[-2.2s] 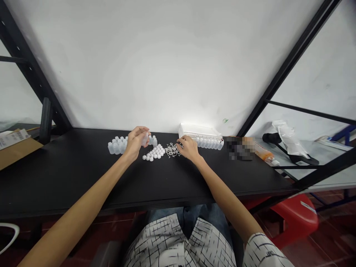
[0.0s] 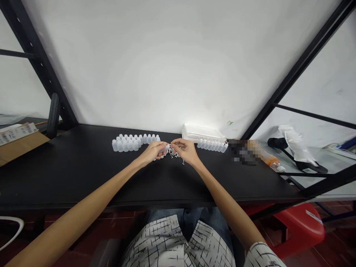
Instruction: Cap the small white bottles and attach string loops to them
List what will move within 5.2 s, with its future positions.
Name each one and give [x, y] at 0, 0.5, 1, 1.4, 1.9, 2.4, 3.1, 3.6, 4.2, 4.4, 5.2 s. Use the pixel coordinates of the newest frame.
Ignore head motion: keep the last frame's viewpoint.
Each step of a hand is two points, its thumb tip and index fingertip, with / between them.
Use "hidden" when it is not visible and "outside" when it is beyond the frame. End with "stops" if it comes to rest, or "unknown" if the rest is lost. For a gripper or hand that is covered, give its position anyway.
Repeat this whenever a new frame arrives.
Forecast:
small white plastic bottle: [165, 148] [165, 150] [168, 147] [167, 147] [167, 147] [168, 148] [169, 148] [174, 143] [174, 143] [174, 142] [155, 133]
white string loop: [170, 146] [170, 148] [172, 146] [173, 146] [173, 146] [174, 146] [174, 146] [179, 142] [177, 140] [176, 139] [165, 129]
left hand: [170, 143]/[168, 151] [170, 143]/[173, 145] [172, 146]/[173, 148] [172, 150]/[173, 146] [172, 149]/[173, 147] [171, 149]/[175, 145] [172, 149]/[176, 147] [175, 144]/[180, 142] [173, 145]/[178, 141] [171, 144]/[177, 137] [160, 131]/[160, 134]
right hand: [171, 145]/[170, 145] [169, 148]/[166, 147] [172, 146]/[171, 145] [172, 147]/[173, 146] [172, 147]/[172, 146] [173, 146]/[174, 145] [173, 148]/[174, 147] [178, 143]/[177, 141] [177, 143]/[176, 143] [178, 140]/[175, 139] [162, 154]/[161, 157]

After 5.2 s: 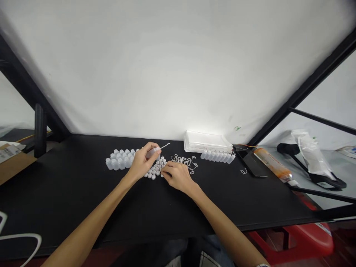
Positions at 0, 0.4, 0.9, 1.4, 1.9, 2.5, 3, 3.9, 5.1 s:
small white plastic bottle: [154, 152] [157, 159] [162, 165] [163, 166] [168, 165] [173, 166] stops
white string loop: [165, 146] [164, 159] [167, 166] hidden hidden hidden hidden hidden hidden
small white bottle cap: [162, 175] [163, 177] [171, 167] [167, 168] [174, 165] [177, 165] stops
left hand: [160, 151]/[159, 152] [168, 157]/[159, 161] [163, 164]/[162, 167] [163, 165]/[163, 168] [170, 167]/[170, 168] [174, 169]/[178, 168] [172, 166]/[176, 166] [175, 166]/[181, 164] [178, 169]/[178, 169]
right hand: [162, 172]/[161, 174] [167, 176]/[165, 178] [174, 167]/[174, 167] [170, 169]/[169, 169] [173, 168]/[172, 164] [178, 159]/[182, 170] [176, 161]/[177, 169] [178, 160]/[181, 169] [176, 162]/[182, 172]

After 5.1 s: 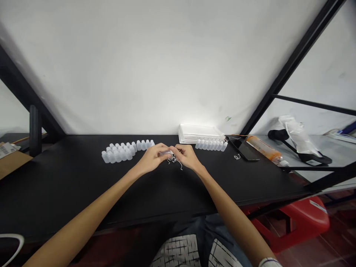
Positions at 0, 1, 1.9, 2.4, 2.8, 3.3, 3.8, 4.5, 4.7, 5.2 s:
small white plastic bottle: [166, 153] [158, 149] [161, 151] hidden hidden hidden hidden [166, 155] [167, 155] [164, 151]
small white bottle cap: [171, 153] [158, 143] hidden hidden hidden hidden hidden [170, 155] [170, 155] [168, 149]
left hand: [172, 154]/[173, 155] [156, 144]/[158, 148] [165, 146]/[163, 152] [166, 148]/[163, 154] [166, 148]/[163, 155] [166, 148]/[162, 155] [166, 148]/[163, 155] [170, 156]/[167, 158] [170, 156]/[167, 159] [169, 150]/[171, 150]
right hand: [170, 147]/[177, 157] [166, 150]/[167, 150] [175, 144]/[177, 142] [170, 149]/[171, 148] [170, 149]/[170, 149] [170, 149]/[171, 148] [170, 149]/[171, 149] [172, 155]/[171, 151] [172, 156]/[172, 152] [173, 148]/[174, 150]

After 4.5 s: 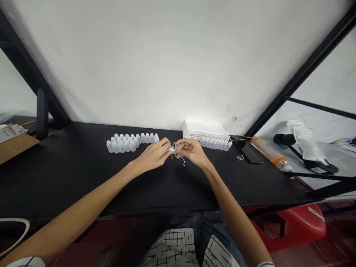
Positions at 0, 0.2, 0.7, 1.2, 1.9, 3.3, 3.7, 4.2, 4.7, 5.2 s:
small white plastic bottle: [170, 150] [170, 150] [168, 145] [210, 135] [198, 141] hidden hidden hidden hidden [197, 140]
small white bottle cap: [173, 150] [173, 150] [172, 144] hidden hidden hidden hidden hidden hidden [198, 137]
small white plastic bottle: hidden hidden hidden [156, 140] [156, 140] [157, 138] [157, 136] [160, 133] [164, 142] [169, 147]
white string loop: hidden hidden hidden hidden hidden [192, 146] [191, 145] [189, 145] [182, 140] [175, 148]
left hand: [174, 151]/[170, 152] [174, 152]/[170, 154] [173, 145]/[175, 145] [164, 140]/[166, 136] [150, 133]/[150, 133] [162, 136]/[163, 137] [162, 134]/[162, 133] [162, 132]/[164, 133] [163, 132]/[168, 139] [167, 141]/[174, 141]
right hand: [176, 151]/[175, 146] [176, 151]/[176, 147] [178, 143]/[178, 145] [206, 126]/[205, 127] [200, 133]/[198, 134] [195, 143]/[195, 144] [193, 144]/[194, 145] [191, 143]/[191, 146] [183, 138]/[181, 140] [172, 146]/[170, 147]

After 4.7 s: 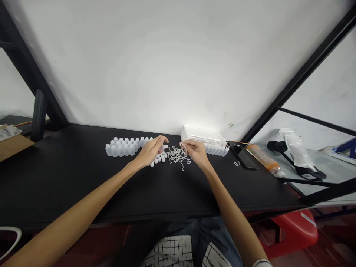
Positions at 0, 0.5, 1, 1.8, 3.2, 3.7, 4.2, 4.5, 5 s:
small white plastic bottle: [164, 147] [168, 152] [168, 150] [168, 155] [167, 158] [169, 156] [172, 152] stops
white string loop: [181, 145] [175, 153] [174, 152] [175, 157] [173, 162] [176, 158] [181, 155] [180, 156] [179, 150]
left hand: [163, 137]/[168, 144] [168, 145]/[173, 146] [170, 150]/[173, 142] [171, 147]/[168, 153] [171, 151]/[167, 154] [174, 147]/[171, 152] [174, 152]/[176, 153] [173, 150]/[174, 156] [173, 145]/[163, 159]
right hand: [182, 143]/[180, 144] [172, 150]/[170, 152] [175, 149]/[171, 149] [172, 159]/[169, 156] [170, 162]/[165, 163] [173, 156]/[168, 155] [177, 156]/[175, 155] [177, 158]/[175, 157] [175, 155]/[174, 156]

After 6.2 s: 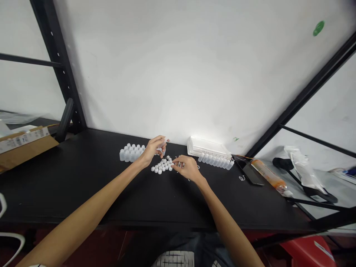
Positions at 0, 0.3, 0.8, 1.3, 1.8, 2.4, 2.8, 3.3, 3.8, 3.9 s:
small white plastic bottle: [161, 146] [161, 146] [164, 148] [166, 150] [172, 157] [174, 159] [175, 162] stops
white string loop: [167, 140] [170, 144] [170, 151] hidden hidden hidden hidden hidden hidden hidden
small white bottle cap: hidden [169, 169] [170, 169] [183, 154] [179, 156] [179, 158] [180, 161] stops
left hand: [168, 138]/[169, 142] [172, 142]/[162, 152] [175, 152]/[170, 153] [176, 154]/[172, 155] [179, 160]/[179, 156] stops
right hand: [173, 164]/[172, 164] [172, 167]/[171, 168] [172, 167]/[170, 169] [184, 153]/[182, 155] [182, 154]/[180, 155] [178, 159]/[177, 158] [181, 153]/[183, 166] [179, 158]/[179, 164] [180, 159]/[180, 163] [182, 156]/[183, 166]

